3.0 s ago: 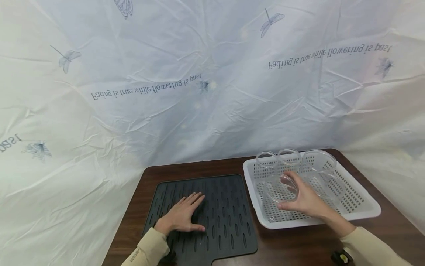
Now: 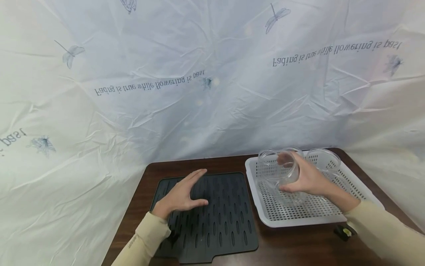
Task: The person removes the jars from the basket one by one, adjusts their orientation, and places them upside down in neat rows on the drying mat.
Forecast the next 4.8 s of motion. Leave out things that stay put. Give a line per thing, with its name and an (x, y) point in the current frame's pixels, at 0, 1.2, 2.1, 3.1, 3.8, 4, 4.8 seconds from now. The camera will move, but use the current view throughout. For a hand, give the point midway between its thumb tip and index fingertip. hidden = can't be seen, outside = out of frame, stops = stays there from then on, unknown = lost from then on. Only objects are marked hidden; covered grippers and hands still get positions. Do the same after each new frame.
clear plastic jar: (278, 174) (260, 161) (244, 158) (235, 157) stops
left hand: (208, 187) (225, 164) (226, 158) (226, 155) (223, 155) stops
right hand: (280, 173) (258, 163) (244, 158) (233, 160) (227, 160) (227, 159) (233, 144)

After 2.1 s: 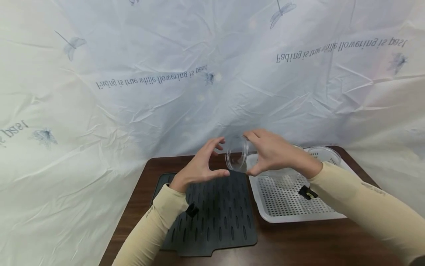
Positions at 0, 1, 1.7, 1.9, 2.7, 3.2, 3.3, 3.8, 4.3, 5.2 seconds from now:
clear plastic jar: (246, 154) (237, 154) (234, 153) (234, 153) (236, 153) stops
left hand: (229, 154) (229, 151) (225, 151) (226, 151) (224, 150) (224, 152) (222, 152) (222, 152) (220, 153) (218, 152)
right hand: (247, 154) (236, 156) (229, 156) (230, 156) (236, 141) (251, 133) (254, 131) (264, 128) (268, 130) (269, 139)

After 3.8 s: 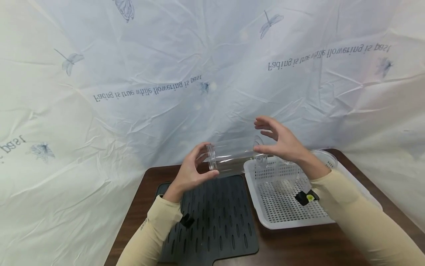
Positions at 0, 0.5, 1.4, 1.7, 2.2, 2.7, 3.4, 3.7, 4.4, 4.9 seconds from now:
left hand: (217, 158) (215, 158) (213, 157) (212, 159) (213, 159) (213, 157) (214, 159) (214, 160) (213, 158) (202, 167)
right hand: (257, 133) (261, 134) (263, 144) (261, 145) (263, 146) (262, 144) (257, 152) (256, 154) (257, 153) (258, 142)

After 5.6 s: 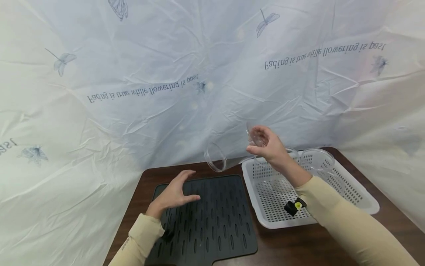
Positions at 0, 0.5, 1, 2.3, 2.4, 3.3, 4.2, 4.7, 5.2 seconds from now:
clear plastic jar: (232, 147) (229, 150) (226, 154) (224, 160) (224, 160) (222, 166) (225, 172) (227, 175) (227, 175)
left hand: (199, 185) (200, 198) (200, 209) (200, 219) stops
right hand: (253, 138) (244, 137) (238, 140) (227, 147) (226, 148) (221, 155) (224, 162) stops

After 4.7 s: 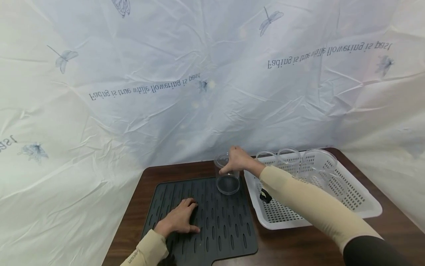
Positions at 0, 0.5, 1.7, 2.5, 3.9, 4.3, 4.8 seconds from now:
right hand: (226, 164) (226, 162) (225, 165) (226, 160) (263, 137) (280, 137) (295, 142)

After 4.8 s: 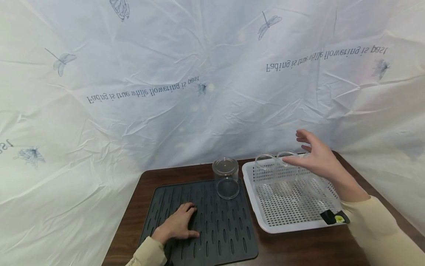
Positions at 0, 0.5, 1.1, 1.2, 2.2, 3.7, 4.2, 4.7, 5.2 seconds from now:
right hand: (294, 144) (306, 150) unknown

